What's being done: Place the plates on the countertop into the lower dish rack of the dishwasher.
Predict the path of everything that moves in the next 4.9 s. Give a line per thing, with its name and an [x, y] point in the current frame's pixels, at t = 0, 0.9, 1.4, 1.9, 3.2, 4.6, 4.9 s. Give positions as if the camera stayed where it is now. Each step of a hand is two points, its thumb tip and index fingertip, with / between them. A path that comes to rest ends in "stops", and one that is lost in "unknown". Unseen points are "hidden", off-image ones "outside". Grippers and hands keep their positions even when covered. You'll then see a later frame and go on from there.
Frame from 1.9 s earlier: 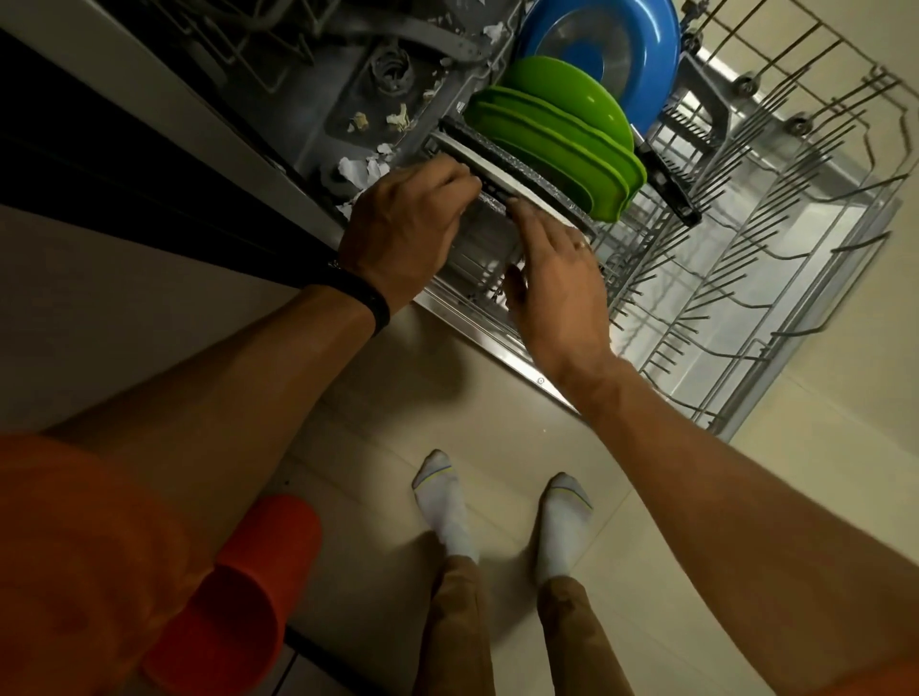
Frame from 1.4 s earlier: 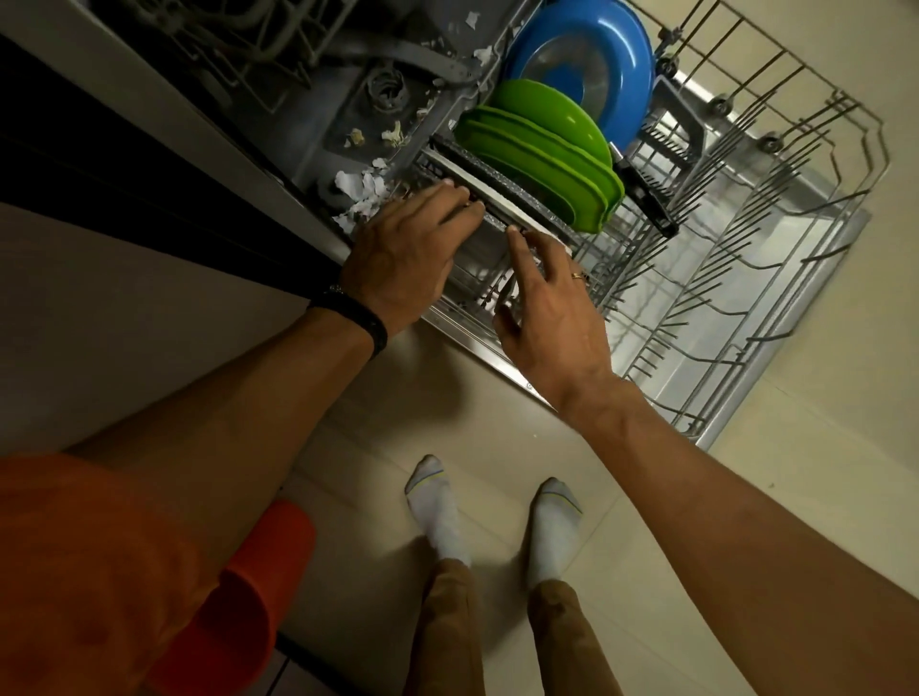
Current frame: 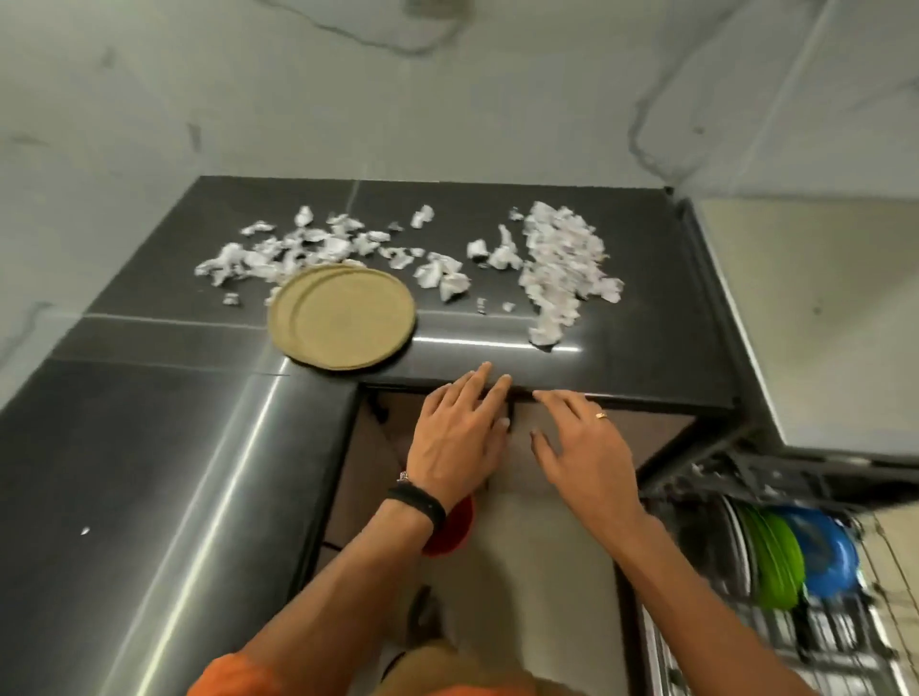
tan round plate: [343, 317] [326, 308] [435, 341] [730, 507] [705, 544] [697, 521] [701, 523]
left hand: [498, 421]/[500, 378] [303, 384]/[291, 350] [400, 373]/[414, 341] [655, 494]/[677, 477] [682, 527]/[689, 533] [689, 492]/[698, 501] [689, 489]/[691, 499]
right hand: [534, 434]/[540, 395] [382, 376]/[363, 358] [459, 367]/[462, 366] [651, 515]/[686, 484] [693, 569]/[706, 551] [700, 550]/[705, 528] [684, 553]/[715, 534]

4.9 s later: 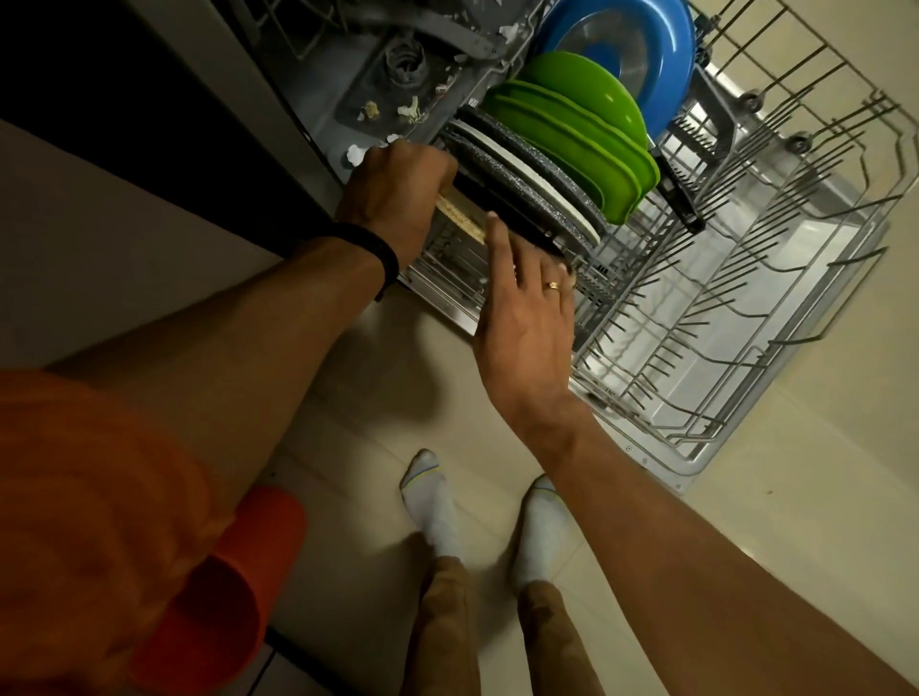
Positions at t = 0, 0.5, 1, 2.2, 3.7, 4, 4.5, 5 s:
tan round plate: [471, 225] [507, 217] [497, 209] stops
left hand: [403, 181]/[425, 194] [452, 203]/[483, 175] [460, 232]/[491, 169] unknown
right hand: [496, 306]/[507, 219] [540, 271]/[538, 210] [524, 303]/[538, 243] unknown

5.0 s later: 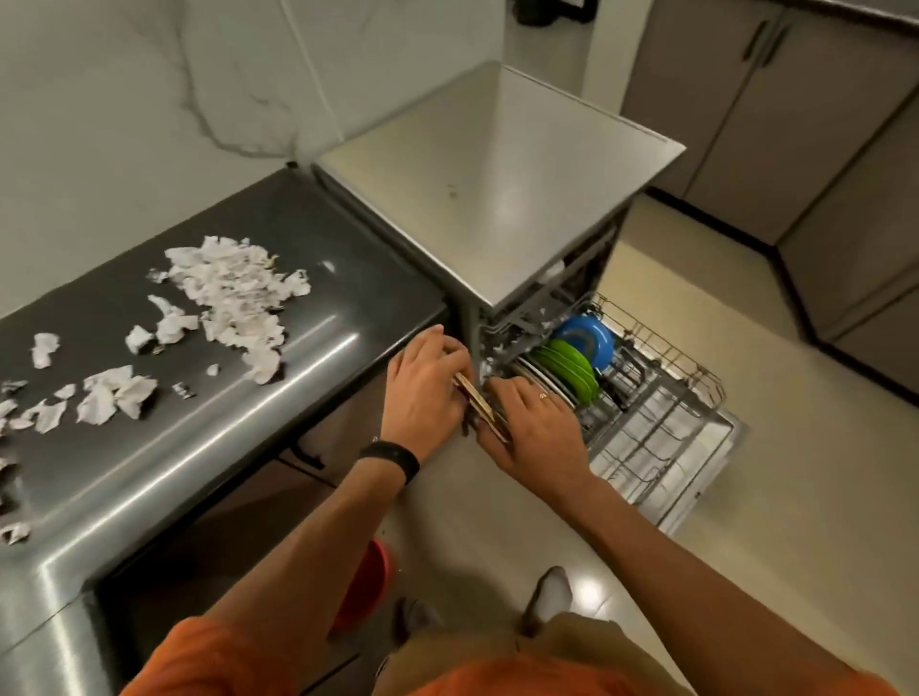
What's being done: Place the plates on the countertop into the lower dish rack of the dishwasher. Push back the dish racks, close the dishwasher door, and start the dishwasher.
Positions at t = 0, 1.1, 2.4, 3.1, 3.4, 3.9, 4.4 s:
tan round plate: [481, 406] [530, 402] stops
left hand: [464, 387]/[468, 382] [505, 397]/[515, 395] [512, 390]/[519, 375] [528, 406]/[536, 391] [581, 409]/[590, 393] [685, 444]/[680, 439] [685, 454]/[686, 453]
right hand: [480, 418]/[490, 392] [538, 417]/[531, 399] [539, 420]/[546, 399] [545, 425]/[553, 400] [594, 415]/[598, 395] [712, 438]/[709, 425] [704, 444]/[697, 433]

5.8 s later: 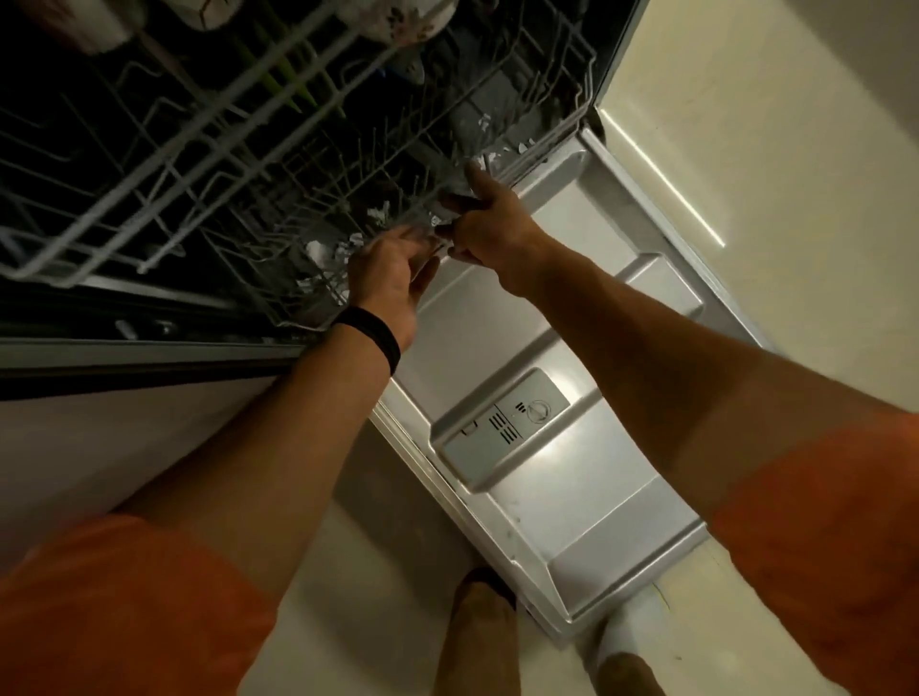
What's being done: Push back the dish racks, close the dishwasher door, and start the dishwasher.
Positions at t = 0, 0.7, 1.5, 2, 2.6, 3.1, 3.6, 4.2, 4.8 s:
lower wire dish rack: [388, 158] [387, 147] [417, 238] [417, 238] [417, 238] [417, 238] [417, 238] hidden hidden
steel dishwasher door: [567, 402] [567, 402] [567, 402] [567, 402] [584, 413] [640, 436] [740, 468] [633, 171] outside
left hand: [425, 254]/[430, 225] [414, 237]/[407, 212] [687, 543]/[667, 507] [654, 622]/[671, 591] [611, 591]/[633, 557] outside/[710, 653] outside unknown
right hand: [453, 243]/[456, 183] [434, 235]/[456, 156] [782, 511]/[758, 481] [763, 529]/[732, 534] [769, 491]/[708, 496] outside/[808, 559] outside unknown

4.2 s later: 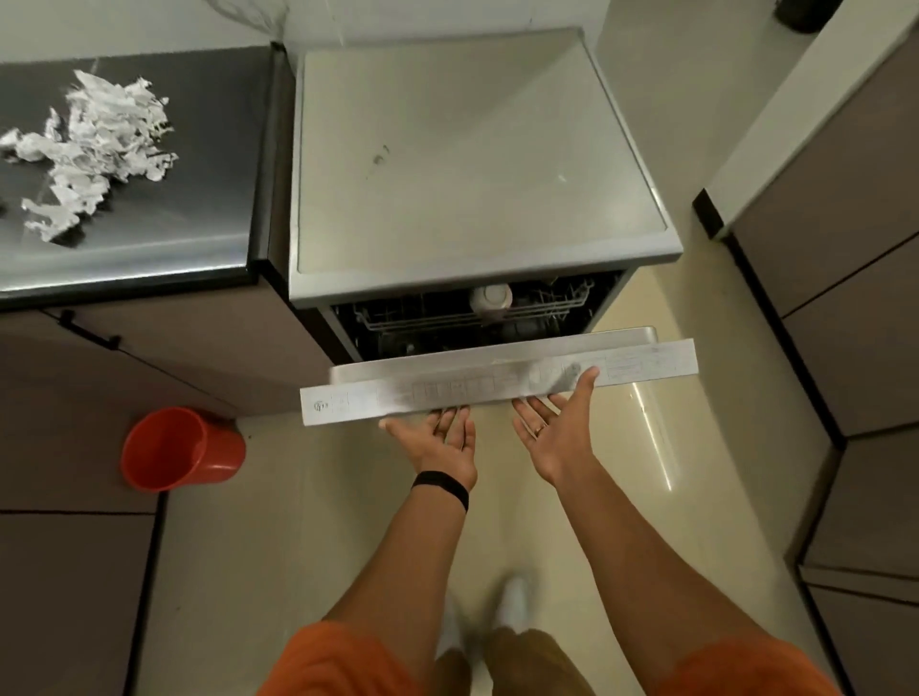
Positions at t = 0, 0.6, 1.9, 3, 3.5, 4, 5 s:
steel dishwasher door: [495, 376] [487, 328] hidden hidden [479, 343] stops
left hand: [388, 414]/[446, 407] [381, 294]/[436, 292] outside outside outside [297, 79]/[274, 38] [343, 332]/[346, 256]
right hand: [590, 366]/[545, 388] [565, 250]/[526, 289] outside outside outside [351, 141]/[349, 96] [419, 344]/[407, 245]

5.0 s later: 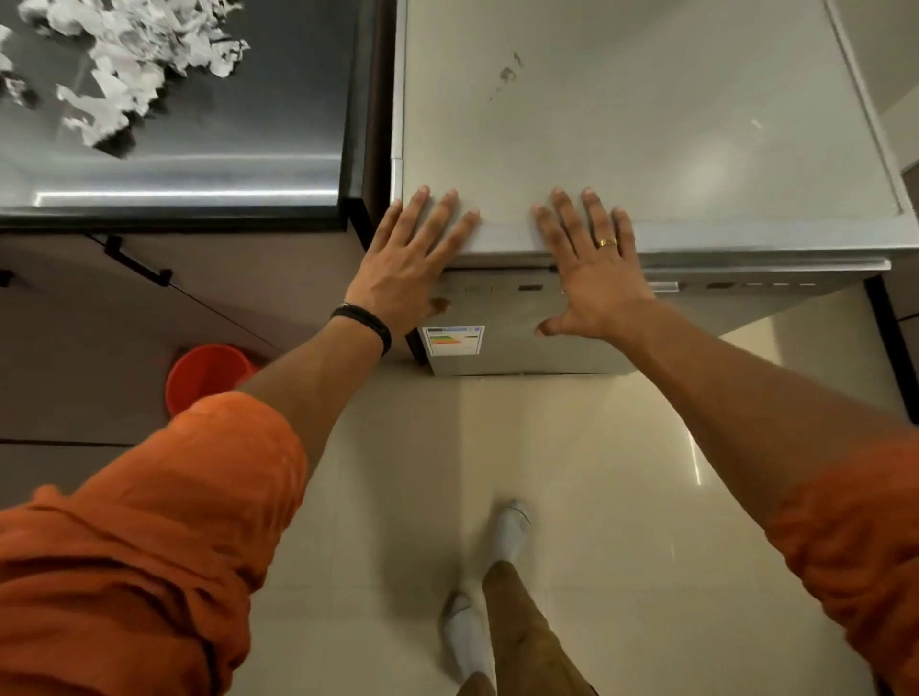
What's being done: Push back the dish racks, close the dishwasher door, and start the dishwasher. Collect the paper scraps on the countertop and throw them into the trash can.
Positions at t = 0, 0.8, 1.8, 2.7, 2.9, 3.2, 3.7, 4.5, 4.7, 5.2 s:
crumpled white paper scrap: [96, 121] [96, 121] [96, 121] [96, 121] [96, 121] [96, 121] [96, 121] [96, 121] [79, 115] outside
left hand: [443, 304]/[466, 209] [444, 285]/[465, 210] [447, 307]/[468, 211] [465, 321]/[470, 211] [482, 329]/[472, 211] [491, 314]/[468, 214] [294, 171]/[298, 182] outside outside outside
right hand: [537, 331]/[548, 203] [531, 329]/[547, 205] [533, 332]/[547, 207] [534, 341]/[546, 205] [543, 342]/[545, 201] [533, 321]/[541, 198] [341, 210]/[366, 186] [44, 116]/[43, 85] [72, 128]/[82, 109] outside

